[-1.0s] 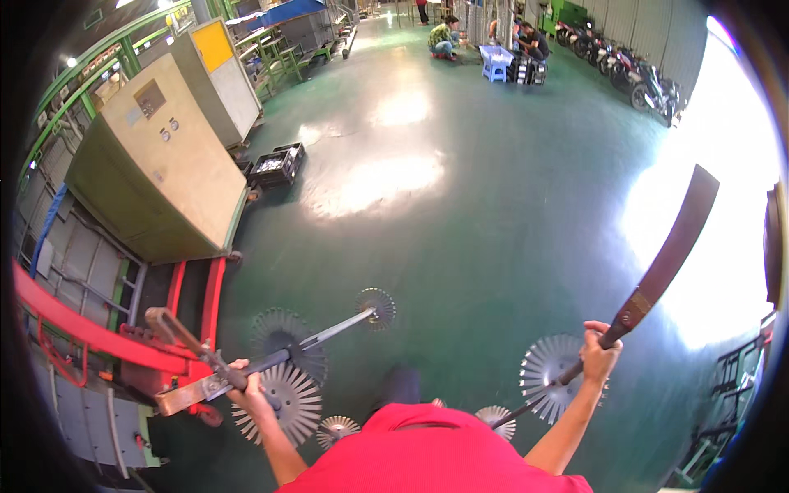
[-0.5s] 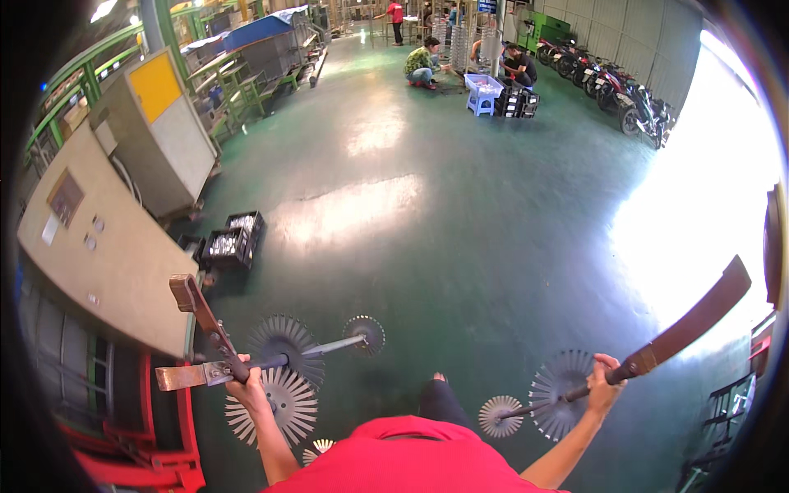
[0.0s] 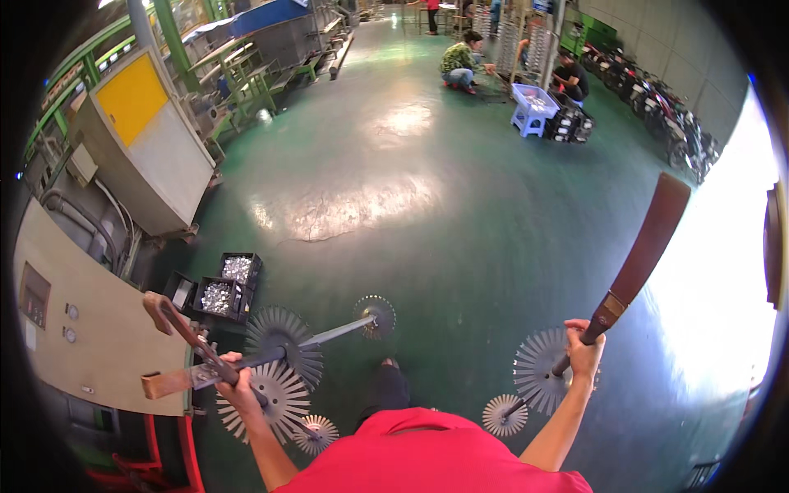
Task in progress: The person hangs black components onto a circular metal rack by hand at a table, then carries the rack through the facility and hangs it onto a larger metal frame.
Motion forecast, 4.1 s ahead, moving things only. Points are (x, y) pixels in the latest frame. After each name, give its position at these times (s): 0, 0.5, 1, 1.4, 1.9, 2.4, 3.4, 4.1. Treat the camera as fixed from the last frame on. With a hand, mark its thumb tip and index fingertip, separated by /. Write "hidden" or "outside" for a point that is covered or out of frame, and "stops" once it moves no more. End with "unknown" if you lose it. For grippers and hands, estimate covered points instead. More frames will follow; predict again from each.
metal rack with spoked discs and copper hook: (563, 364) (504, 171) (437, 77) (421, 50) (407, 28) (405, 20) (403, 5) (408, 2)
pair of metal racks with spoked discs and copper hooks: (265, 371) (296, 159) (313, 88) (325, 57) (337, 37) (348, 26) (365, 11) (379, 6)
left hand: (248, 368)/(235, 355) (286, 156)/(281, 149) (303, 86)/(298, 82) (321, 56)/(318, 53) (332, 36)/(329, 33) (344, 25)/(343, 23) (363, 11)/(363, 10) (378, 7)/(379, 6)
right hand: (574, 326)/(573, 322) (509, 155)/(507, 151) (440, 70)/(438, 68) (425, 46)/(425, 45) (410, 25)/(410, 24) (409, 18)/(410, 17) (404, 4)/(404, 4) (409, 1)/(410, 1)

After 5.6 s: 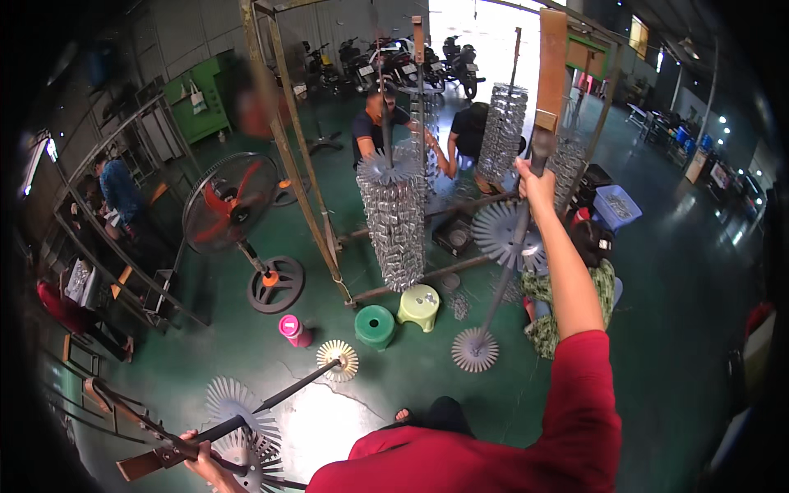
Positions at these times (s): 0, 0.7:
metal rack with spoked discs and copper hook: (523, 222) (496, 124)
pair of metal racks with spoked discs and copper hooks: (234, 434) (312, 409)
left hand: (204, 443)/(187, 431) (280, 438)/(258, 434)
right hand: (518, 158)/(516, 166) (485, 102)/(480, 100)

